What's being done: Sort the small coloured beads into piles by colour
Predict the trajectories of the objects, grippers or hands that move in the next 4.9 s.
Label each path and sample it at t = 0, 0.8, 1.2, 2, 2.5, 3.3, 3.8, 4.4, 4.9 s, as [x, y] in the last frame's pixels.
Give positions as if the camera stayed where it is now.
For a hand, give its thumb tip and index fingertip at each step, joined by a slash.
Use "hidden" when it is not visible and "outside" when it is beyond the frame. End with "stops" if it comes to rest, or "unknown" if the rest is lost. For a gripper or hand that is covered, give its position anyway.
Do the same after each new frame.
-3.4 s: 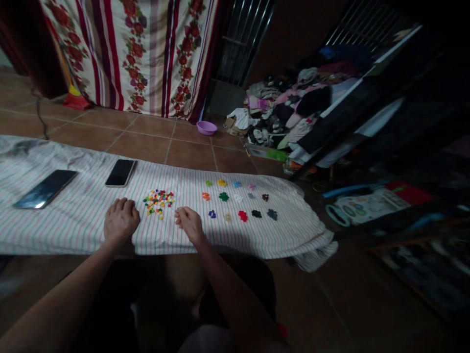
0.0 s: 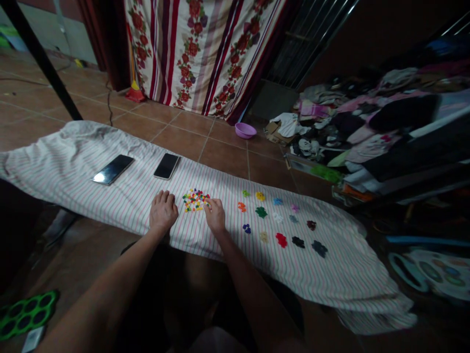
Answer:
orange bead: hidden hidden hidden [195, 196] [204, 197] [231, 205] [245, 209] hidden hidden
right hand: [205, 206]/[203, 200] [200, 202]/[196, 197] [198, 202]/[195, 200] [196, 201]/[194, 200] [205, 199]/[204, 198] [231, 207]/[228, 205] [250, 211]/[244, 208] [219, 216]/[214, 212] [207, 208]/[205, 202]

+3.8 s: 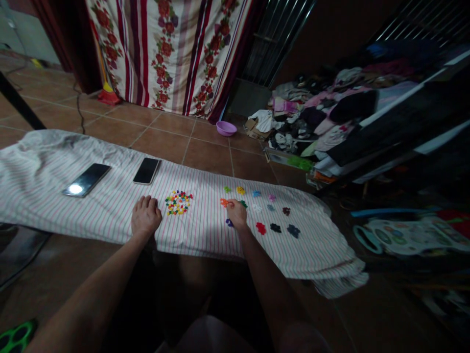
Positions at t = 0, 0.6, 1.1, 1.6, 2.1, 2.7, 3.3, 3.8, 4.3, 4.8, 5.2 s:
yellow bead: hidden hidden hidden [190, 207] [194, 209] [235, 194] [244, 192] hidden hidden hidden hidden
right hand: [231, 205]/[227, 203] [203, 214]/[198, 210] [191, 208]/[189, 202] [192, 209]/[190, 207] [196, 212]/[194, 208] [236, 196]/[234, 194] [248, 193]/[244, 191] [238, 193]/[235, 191] [186, 205]/[181, 201] [181, 202]/[180, 201] [182, 199]/[181, 198]

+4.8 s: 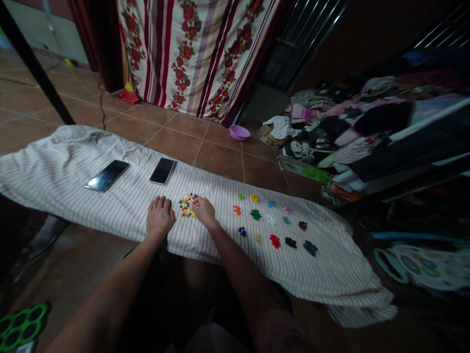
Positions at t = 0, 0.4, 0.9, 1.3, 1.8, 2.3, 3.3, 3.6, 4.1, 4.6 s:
orange bead: hidden [194, 199] [211, 209] [233, 209] [240, 212] [240, 211] hidden hidden hidden hidden
right hand: [194, 205]/[193, 204] [195, 202]/[194, 201] [211, 214]/[209, 210] [235, 214]/[231, 210] [243, 215]/[240, 212] [243, 215]/[240, 211] [205, 213]/[201, 207] [201, 204]/[198, 200] [197, 200]/[196, 198] [195, 201]/[195, 198]

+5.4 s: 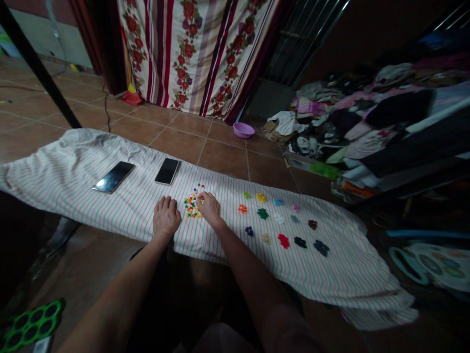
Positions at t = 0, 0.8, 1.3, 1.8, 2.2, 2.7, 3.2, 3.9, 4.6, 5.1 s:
orange bead: [198, 198] [219, 210] [244, 212] [246, 212] hidden hidden hidden hidden hidden hidden
grey bead: hidden hidden hidden hidden hidden hidden hidden [205, 201] [273, 238] [327, 257]
left hand: [175, 210]/[176, 203] [175, 210]/[176, 203] [175, 210]/[177, 203] [175, 210]/[176, 203] [175, 209]/[177, 203] [176, 210]/[176, 202] [176, 209]/[176, 202] [175, 209]/[175, 203] [178, 215]/[176, 206] [178, 225]/[175, 214]
right hand: [200, 200]/[198, 199] [220, 215]/[220, 213] [246, 214]/[245, 213] [249, 214]/[248, 214] [232, 201]/[228, 200] [202, 186]/[197, 186] [200, 189]/[196, 189] [205, 204]/[204, 205] [274, 241]/[270, 236] [331, 262]/[324, 254]

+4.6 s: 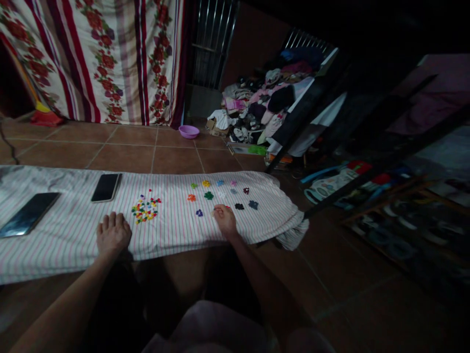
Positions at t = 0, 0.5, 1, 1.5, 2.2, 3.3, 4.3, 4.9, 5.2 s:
grey bead: [214, 210] [255, 208] [258, 206] [263, 206] stops
yellow bead: hidden hidden hidden hidden hidden [154, 211] [163, 211] [192, 195] [207, 186]
left hand: [125, 223]/[122, 216] [127, 232]/[124, 224] [127, 236]/[125, 228] [138, 233]/[123, 224] [141, 227]/[129, 216] [139, 227]/[132, 216] stops
right hand: [216, 212]/[214, 209] [258, 211]/[254, 208] [261, 207]/[256, 205] [218, 217]/[216, 217] [170, 221]/[166, 220] [155, 214]/[154, 213] [163, 215]/[162, 213] [193, 196]/[192, 195] [207, 187]/[206, 186]

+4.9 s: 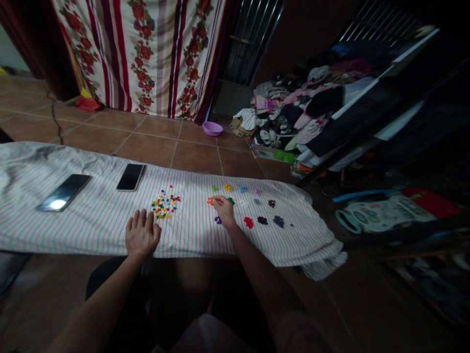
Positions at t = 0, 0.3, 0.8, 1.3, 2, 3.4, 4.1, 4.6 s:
yellow bead: [212, 199] [229, 191] [230, 187] [228, 187] hidden hidden hidden hidden
yellow bead: hidden hidden hidden hidden hidden [194, 217] [232, 193] [231, 190]
right hand: [214, 201]/[212, 199] [229, 193]/[227, 191] [231, 189]/[228, 187] [230, 188]/[226, 188] [177, 212]/[173, 211] [194, 220]/[192, 218] [232, 195]/[231, 193] [233, 191]/[231, 190]

